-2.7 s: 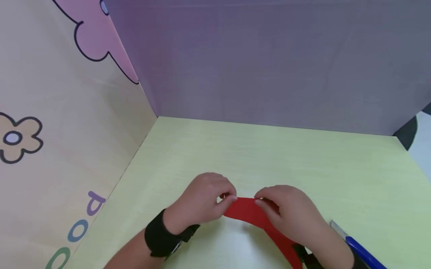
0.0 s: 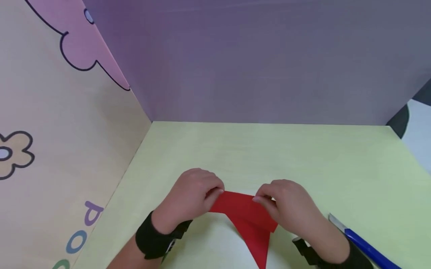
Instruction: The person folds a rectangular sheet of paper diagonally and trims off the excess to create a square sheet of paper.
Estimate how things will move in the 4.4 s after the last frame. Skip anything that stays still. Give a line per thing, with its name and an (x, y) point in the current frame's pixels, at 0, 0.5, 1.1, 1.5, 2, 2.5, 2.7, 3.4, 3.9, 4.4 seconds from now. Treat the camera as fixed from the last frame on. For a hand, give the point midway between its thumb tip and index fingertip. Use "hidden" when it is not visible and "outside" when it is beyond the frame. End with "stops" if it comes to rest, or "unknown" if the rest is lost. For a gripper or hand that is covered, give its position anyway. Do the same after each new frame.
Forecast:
red paper sheet: (249, 216) (250, 213) (246, 210) (245, 207) (245, 206) (247, 200) (248, 202) (248, 203) (238, 208) (232, 216)
left hand: (225, 193) (224, 191) (220, 189) (218, 187) (218, 185) (213, 181) (209, 181) (205, 180) (198, 171) (197, 176)
right hand: (256, 202) (261, 198) (265, 194) (272, 190) (273, 190) (278, 189) (279, 189) (280, 189) (274, 200) (265, 206)

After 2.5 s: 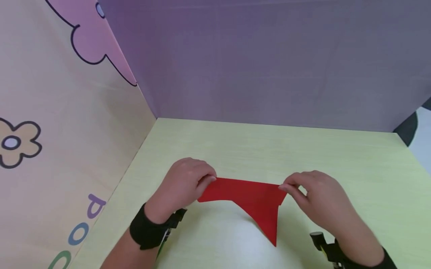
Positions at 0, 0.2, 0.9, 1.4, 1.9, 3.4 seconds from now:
red paper sheet: (252, 201) (252, 203) (253, 204) (242, 208) (235, 217) hidden
left hand: (217, 180) (214, 180) (209, 179) (203, 170) (201, 174) unknown
right hand: (283, 190) (284, 191) (285, 191) (278, 202) (269, 207) unknown

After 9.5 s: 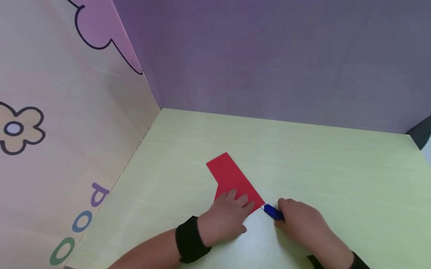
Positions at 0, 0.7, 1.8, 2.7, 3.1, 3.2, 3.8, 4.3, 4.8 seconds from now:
blue utility knife: (276, 214) (276, 214) (280, 211) (278, 206) (275, 203) (276, 203) (273, 199) (273, 200) (270, 198)
right hand: (279, 222) (278, 222) (282, 218) (280, 212) (277, 209) (277, 209) (274, 204) (274, 207) (271, 204)

